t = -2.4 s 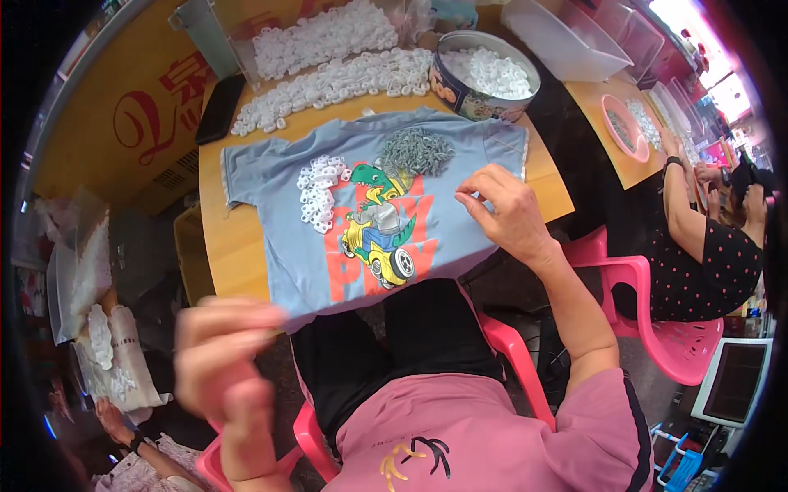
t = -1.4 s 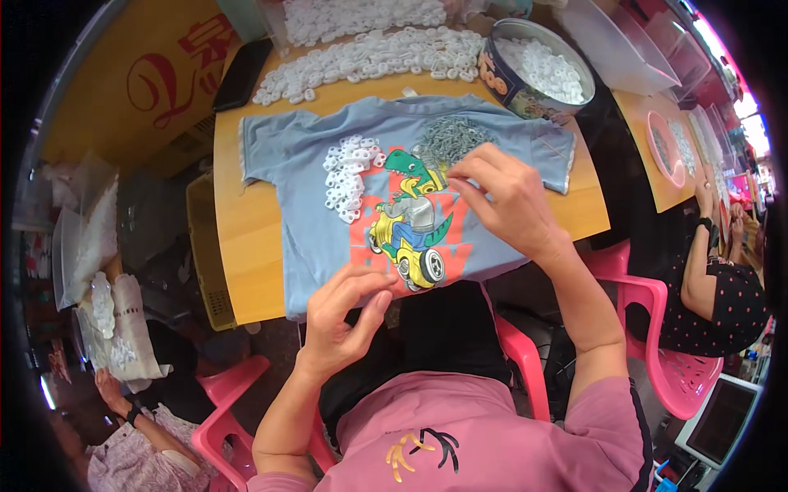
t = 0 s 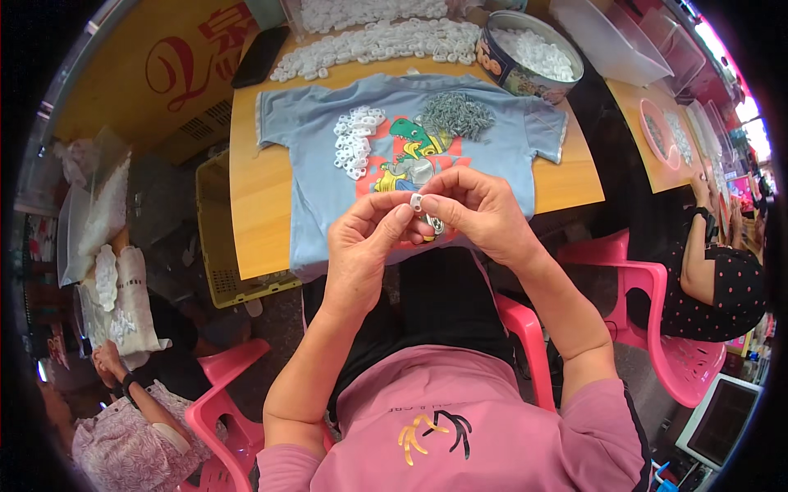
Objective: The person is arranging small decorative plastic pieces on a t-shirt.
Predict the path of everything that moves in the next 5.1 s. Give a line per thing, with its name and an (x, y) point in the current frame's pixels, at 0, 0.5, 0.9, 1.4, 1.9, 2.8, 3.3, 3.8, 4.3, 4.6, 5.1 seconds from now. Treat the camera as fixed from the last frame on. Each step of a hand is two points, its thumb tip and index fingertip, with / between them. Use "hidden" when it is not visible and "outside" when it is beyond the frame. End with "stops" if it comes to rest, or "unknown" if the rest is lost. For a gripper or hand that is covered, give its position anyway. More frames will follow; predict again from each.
left hand: (407, 205)/(413, 201) (417, 219)/(419, 215) (424, 216)/(426, 215) (419, 214)/(421, 214) (420, 214)/(421, 214) (417, 208)/(419, 210) (418, 208)/(420, 209) (421, 208)/(422, 207) (423, 210)/(424, 210) (429, 212)/(428, 210) (414, 218)/(417, 219)
right hand: (429, 202)/(422, 196) (435, 216)/(436, 209) (496, 161)/(498, 156) (495, 142)/(498, 138) (498, 144)/(498, 136) (492, 141)/(495, 137) (506, 141)/(499, 132) (443, 189)/(438, 191) (438, 196)/(433, 202) (439, 204)/(439, 208) (429, 212)/(434, 207)

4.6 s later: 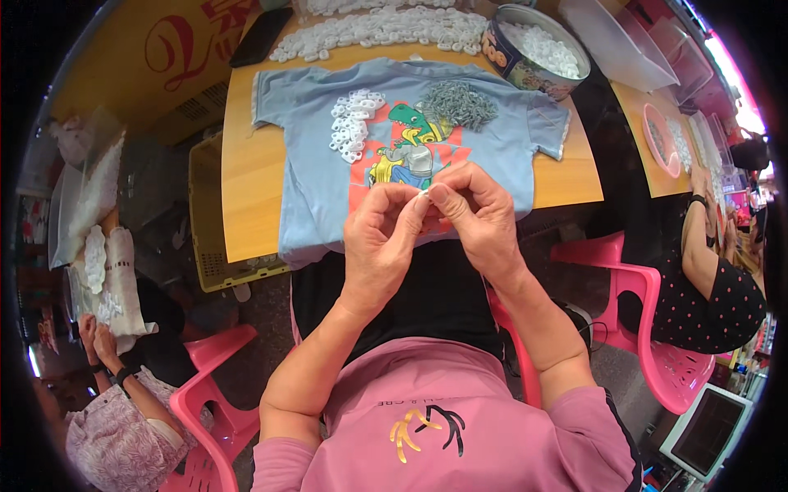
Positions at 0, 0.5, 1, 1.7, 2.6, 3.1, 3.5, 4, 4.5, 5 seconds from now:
small white plastic insert: (424, 193) (412, 199) (405, 209) (358, 176) (358, 172) (361, 177) (365, 181) (335, 175) (300, 182) (319, 202)
handful of white oval plastic shells: hidden hidden hidden hidden hidden hidden (334, 32) (327, 14) (341, 81) (364, 187)
left hand: (423, 198)/(423, 197) (408, 204)/(411, 206) (402, 218)/(404, 212) (354, 180)/(356, 182) (354, 176)/(358, 178) (355, 181)/(360, 183) (356, 185)/(361, 186) (331, 183)/(336, 180) (290, 190)/(298, 188) (314, 208)/(320, 207)
right hand: (434, 191)/(435, 195) (424, 199)/(429, 194) (415, 210)/(421, 211) (368, 42)/(373, 37) (367, 48)/(363, 47) (334, 55)/(328, 28) (327, 47)/(328, 34) (326, 23)/(332, 12) (364, 195)/(364, 181) (373, 171)/(366, 161)

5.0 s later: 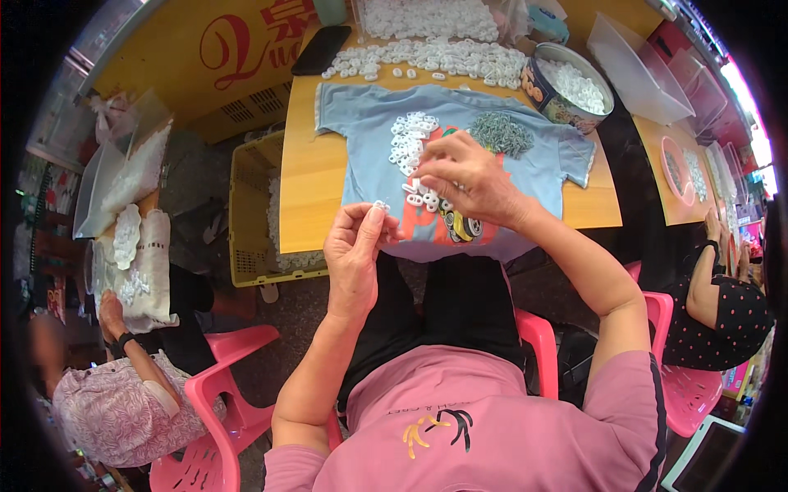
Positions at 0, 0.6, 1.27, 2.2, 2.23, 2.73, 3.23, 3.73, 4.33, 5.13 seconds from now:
small white plastic insert: (380, 205) (401, 204) (388, 208) (424, 210) (424, 211) (424, 207) (437, 218) (444, 219) stops
white oval plastic shell: hidden hidden hidden (439, 196) (440, 196) (449, 202) (458, 205) (453, 212) (460, 206) (450, 213)
left hand: (376, 210)/(380, 210) (398, 210)/(400, 211) (386, 213)/(388, 214) (421, 215)/(422, 216) (422, 215)/(423, 216) (424, 214)/(424, 209) (433, 224)/(434, 218) (441, 224)/(441, 222) (446, 222)/(444, 222) (443, 224)/(445, 228)
right hand: (429, 184)/(423, 175) (446, 160)/(433, 158) (413, 180)/(425, 176) (454, 192)/(439, 189) (454, 192)/(439, 190) (463, 200)/(447, 191) (469, 206)/(454, 194) (464, 212)/(450, 198) (472, 206)/(456, 193) (460, 220)/(452, 205)

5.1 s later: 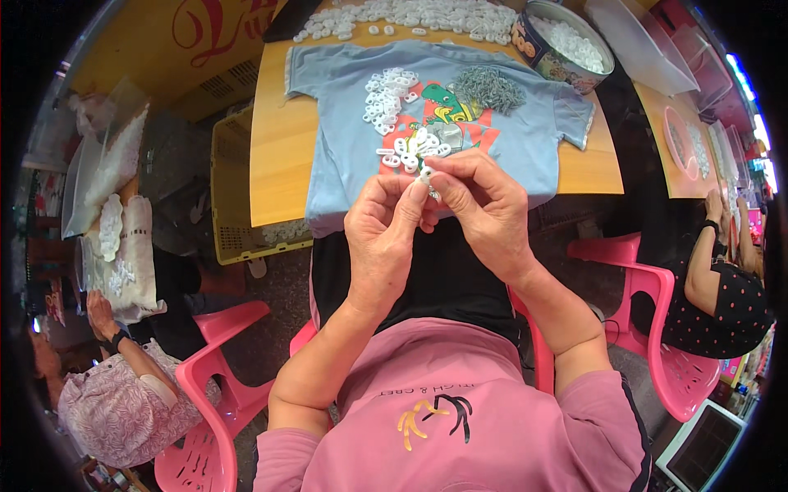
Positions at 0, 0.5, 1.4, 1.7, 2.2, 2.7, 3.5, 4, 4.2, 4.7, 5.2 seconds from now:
small white plastic insert: (424, 178) (420, 178) (380, 218) (199, 168) hidden hidden hidden hidden hidden hidden hidden
white oval plastic shell: (427, 173) (422, 171) (380, 218) (199, 168) hidden hidden hidden hidden hidden hidden hidden
small white plastic insert: hidden hidden (406, 97) (406, 97) (406, 97) (406, 97) (412, 120) (434, 166) (440, 171) (451, 200) (443, 201)
left hand: (420, 185)/(423, 190) (412, 187)/(412, 175) (383, 223)/(403, 194) (206, 156)/(186, 141) (355, 174)/(352, 147) (391, 183)/(392, 158) (395, 174)/(400, 156) (431, 171)/(432, 170) (438, 179)/(439, 178) (448, 202)/(449, 198) (438, 203)/(438, 196)
right hand: (440, 180)/(430, 164) (438, 166)/(420, 153) (414, 221)/(413, 139) (675, 337)/(654, 347) (649, 424)/(623, 433) (427, 101)/(433, 100) (422, 113)/(422, 118) (455, 157)/(444, 164) (457, 173)/(449, 171) (492, 173)/(491, 169) (510, 123)/(507, 115)

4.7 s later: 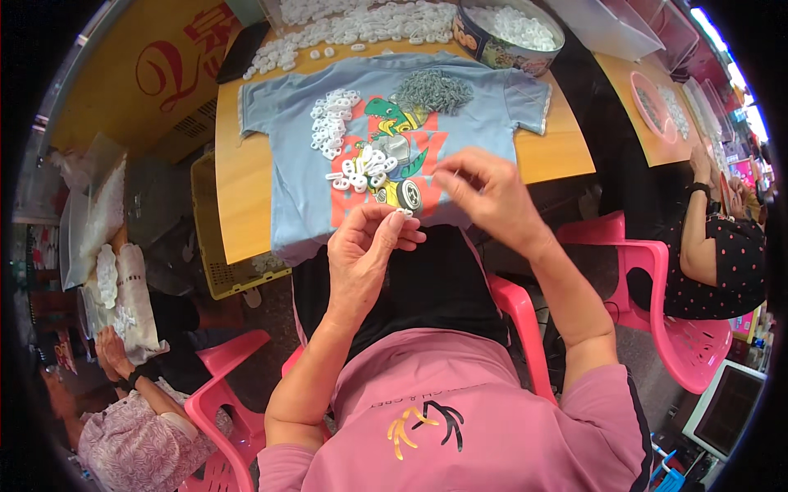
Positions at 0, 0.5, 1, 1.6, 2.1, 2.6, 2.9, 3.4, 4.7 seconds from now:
small white plastic insert: (404, 213) (399, 215) (399, 215) (400, 216) (384, 209) (389, 214) (392, 218) (390, 218) (379, 212)
left hand: (398, 216)/(401, 212) (392, 218)/(392, 211) (394, 219)/(393, 212) (394, 219)/(394, 213) (376, 212)/(377, 207) (380, 220)/(381, 212) (385, 223)/(385, 214) (387, 221)/(386, 217) (371, 217)/(377, 216)
right hand: (442, 179)/(442, 174) (459, 122)/(456, 115) (429, 122)/(417, 111) (431, 132)/(434, 124) (428, 127)/(424, 116) (399, 194)/(393, 192) (394, 204)/(396, 207) (390, 208)/(395, 210) (396, 206)/(398, 198)

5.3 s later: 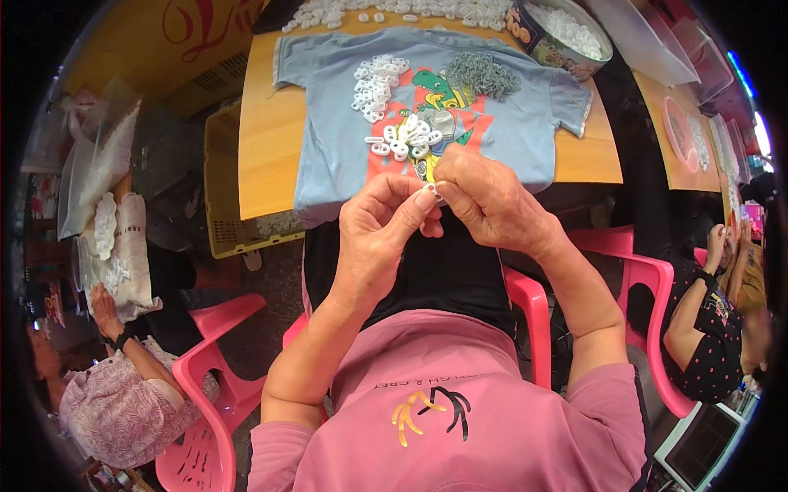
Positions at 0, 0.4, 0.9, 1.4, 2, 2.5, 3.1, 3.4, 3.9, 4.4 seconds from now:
small white plastic insert: (432, 189) (433, 188) (437, 207) (426, 221) (419, 206) (409, 181) (423, 180) (421, 179) (423, 175) (423, 197)
white oval plastic shell: hidden hidden hidden hidden (431, 140) (441, 158) (442, 168) (436, 170) (425, 169) (423, 192)
left hand: (429, 194)/(431, 194) (427, 188)/(427, 189) (434, 209)/(433, 210) (426, 222)/(427, 224) (416, 207)/(417, 208) (407, 185)/(410, 186) (421, 184)/(422, 184) (421, 184)/(422, 182) (422, 182)/(425, 184) (417, 205)/(423, 171)
right hand: (441, 186)/(446, 184) (448, 185)/(450, 181) (447, 208)/(459, 203) (433, 222)/(440, 223) (443, 140)/(450, 132) (455, 157)/(443, 147) (458, 169)/(450, 157) (451, 175)/(446, 161) (441, 182)/(435, 165) (439, 186)/(426, 146)

